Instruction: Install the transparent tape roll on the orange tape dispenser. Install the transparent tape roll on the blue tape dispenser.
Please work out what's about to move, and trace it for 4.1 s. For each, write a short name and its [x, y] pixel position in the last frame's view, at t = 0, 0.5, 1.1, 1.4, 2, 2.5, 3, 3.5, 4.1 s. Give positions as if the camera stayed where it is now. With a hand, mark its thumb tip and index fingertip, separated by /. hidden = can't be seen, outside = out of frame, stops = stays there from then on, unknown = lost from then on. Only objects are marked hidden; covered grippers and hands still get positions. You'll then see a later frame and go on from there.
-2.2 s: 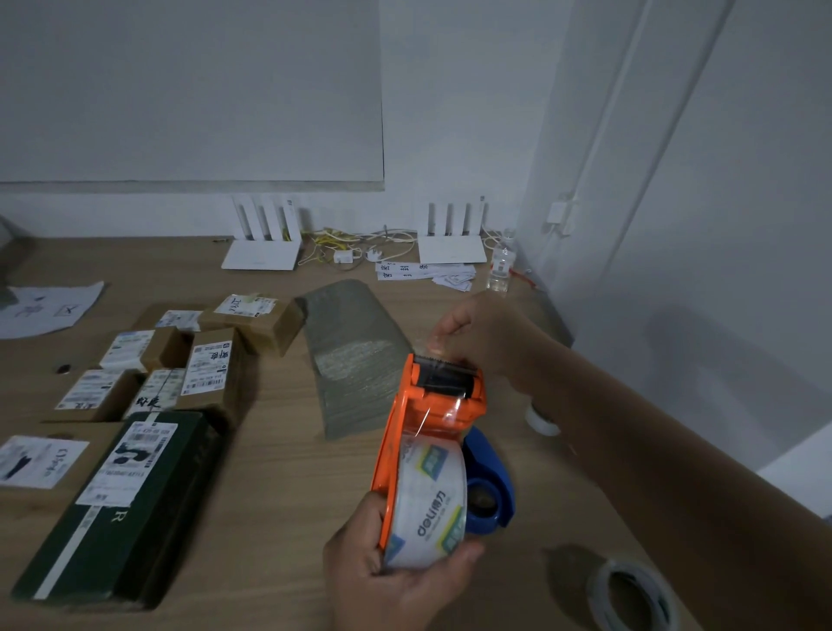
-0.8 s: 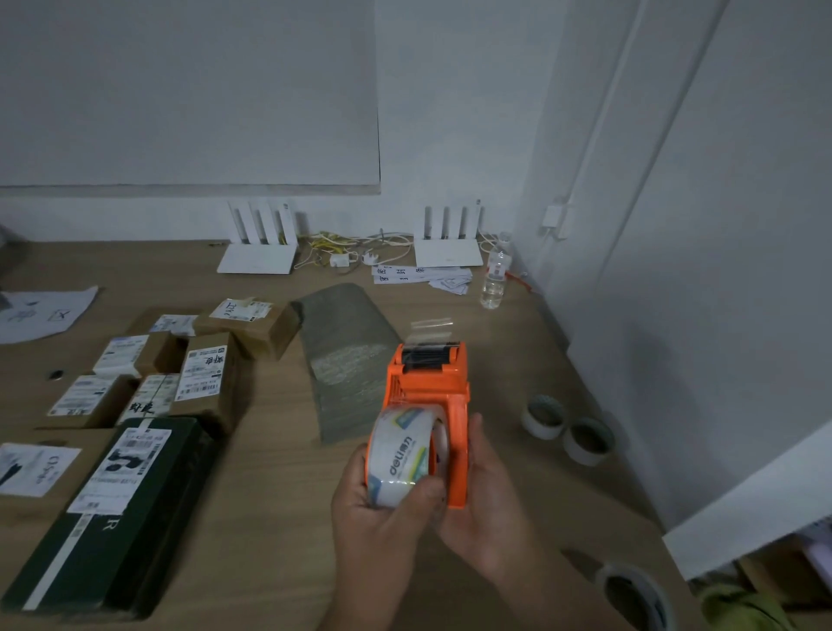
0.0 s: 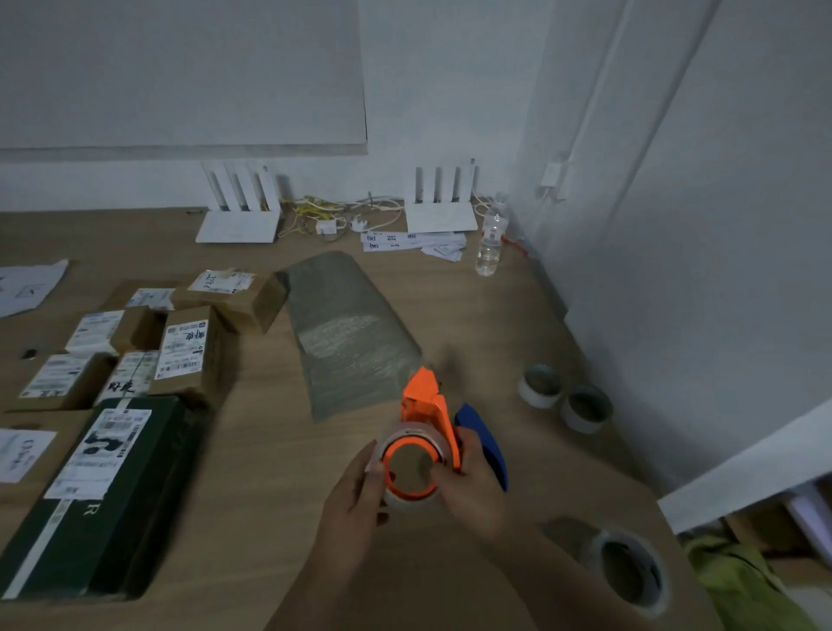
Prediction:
orange tape dispenser: [421, 436] [399, 470] [391, 487] [390, 480] [382, 485] stops
transparent tape roll: [411, 466] [390, 491] [380, 504] [379, 498] [378, 506] stops
blue tape dispenser: [484, 442] [484, 442] [484, 442] [484, 442] [484, 442] [484, 442] [484, 442] [478, 457] [468, 460]
transparent tape roll: [625, 570] [625, 570] [625, 570] [625, 570] [625, 570] [602, 565] [618, 568] [612, 524] [580, 492]
left hand: [382, 466]/[385, 446] [380, 483]/[377, 465] [372, 503]/[361, 481] [383, 488]/[359, 456] [532, 520]/[533, 489] [564, 517]/[562, 492] [544, 511]/[543, 493] [496, 506]/[494, 482] [465, 485]/[444, 464]
right hand: [422, 464]/[436, 437] [404, 496]/[408, 473] [394, 505]/[399, 499] [413, 491]/[430, 474] [556, 510]/[563, 485] [604, 553]/[605, 535] [589, 574]/[593, 556] [590, 537]/[605, 529] [576, 506]/[582, 500]

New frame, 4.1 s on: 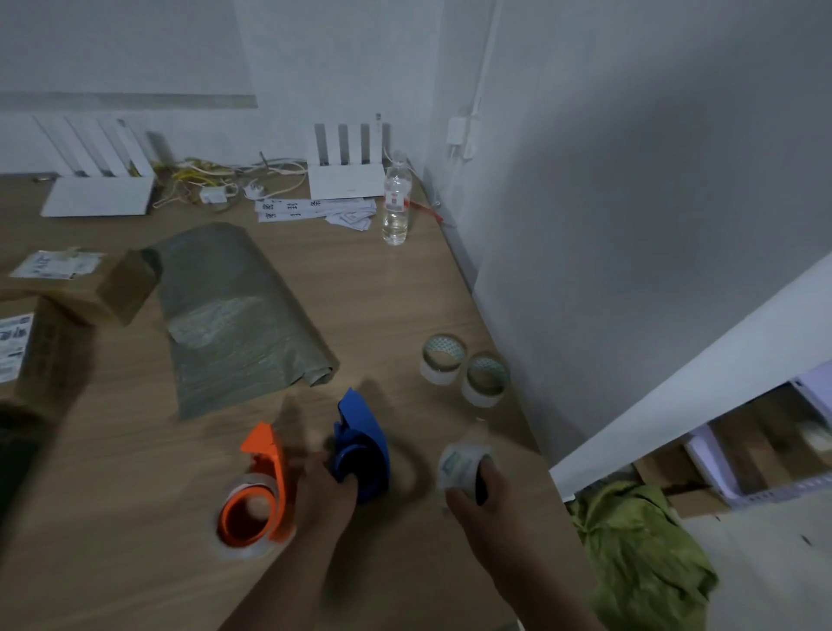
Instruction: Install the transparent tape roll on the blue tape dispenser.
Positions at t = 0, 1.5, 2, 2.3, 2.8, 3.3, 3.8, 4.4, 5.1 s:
blue tape dispenser: [360, 448] [359, 451] [347, 424] [342, 418] [326, 427] [324, 435] [329, 423] [326, 413] [327, 412]
transparent tape roll: [465, 474] hidden [378, 439] [356, 431] [343, 453] [340, 460] [341, 444] [338, 436] [346, 435]
left hand: [350, 478]/[331, 457] [348, 429]/[363, 432] [346, 426]/[370, 429] [347, 444]/[362, 423] [329, 465]/[342, 435] [317, 468]/[331, 445] [356, 510]/[334, 441] [355, 506]/[326, 426] [359, 507]/[328, 425]

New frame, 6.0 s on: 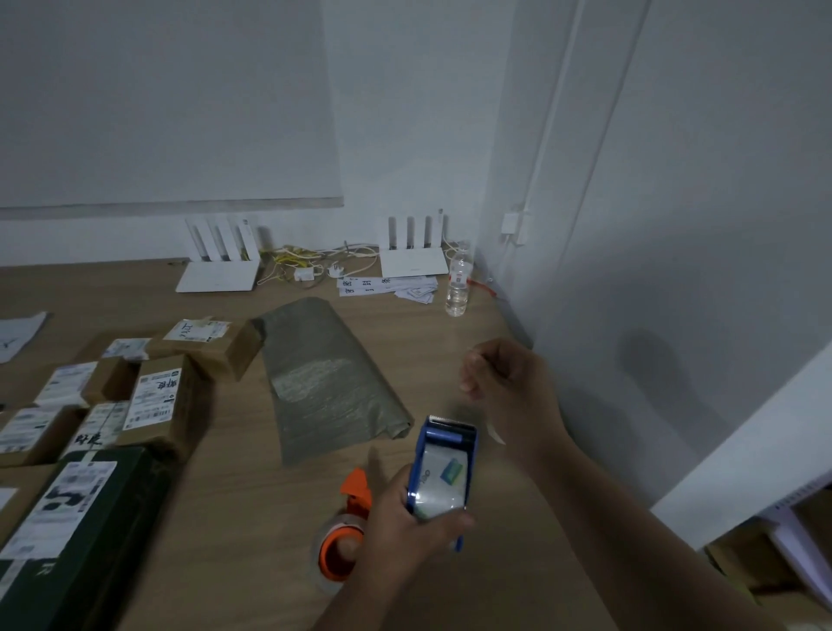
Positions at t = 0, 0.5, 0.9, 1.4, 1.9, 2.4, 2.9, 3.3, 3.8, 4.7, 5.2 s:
blue tape dispenser: [442, 471] [437, 461] [431, 477] [435, 460] [434, 448] [435, 440] [437, 439] [437, 443] [437, 433] [466, 439] [476, 489]
transparent tape roll: [439, 481] [435, 476] [428, 478] [434, 489] [437, 490] [439, 489] [438, 491] [435, 497] [427, 487] [429, 463] [461, 511]
left hand: [470, 525]/[451, 478] [461, 501]/[451, 463] [460, 499]/[447, 470] [468, 526]/[454, 471] [481, 537]/[463, 476] [506, 553]/[464, 465] [506, 560]/[465, 470] [507, 572]/[457, 467] [510, 563]/[456, 464] [433, 454]/[419, 426] [446, 516]/[433, 509]
right hand: [473, 358]/[469, 370] [464, 353]/[461, 368] [461, 335]/[456, 354] [475, 320]/[468, 334] [472, 312]/[464, 329] [467, 328]/[461, 344] [451, 343]/[456, 363] [441, 372]/[458, 385] [468, 389]/[441, 407] [464, 446]/[460, 431] [478, 524]/[484, 486]

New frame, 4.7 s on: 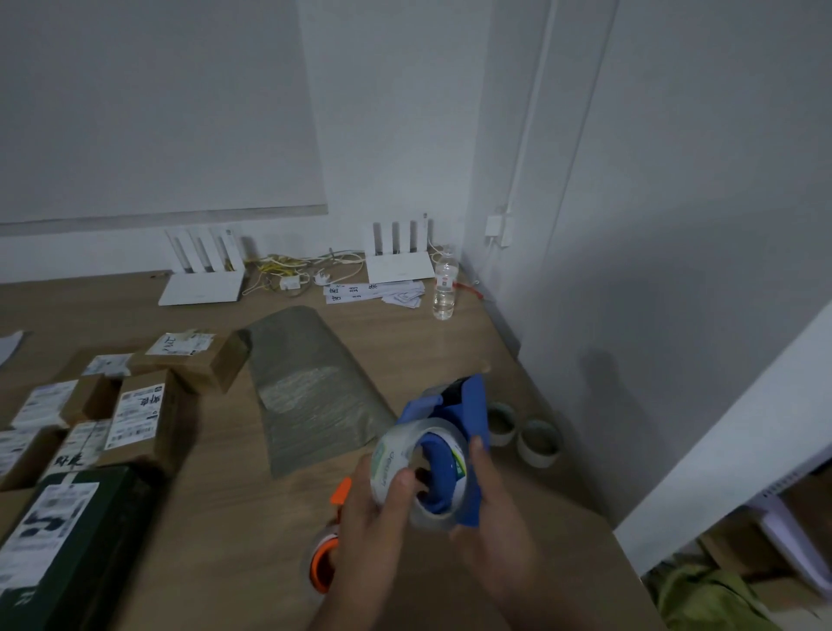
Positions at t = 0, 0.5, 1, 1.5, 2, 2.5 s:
blue tape dispenser: [452, 445] [466, 494] [461, 526] [455, 533] [456, 534] [454, 541]
transparent tape roll: [416, 471] [451, 517] [452, 550] [448, 556] [449, 555] [449, 563]
left hand: [418, 462]/[404, 434] [436, 523]/[423, 516] [434, 564]/[435, 560] [435, 566]/[434, 584] [440, 571]/[436, 568] [421, 597]/[414, 576]
right hand: [451, 452]/[447, 437] [469, 529]/[474, 490] [467, 549]/[469, 526] [468, 564]/[462, 536] [475, 565]/[470, 543] [477, 578]/[487, 555]

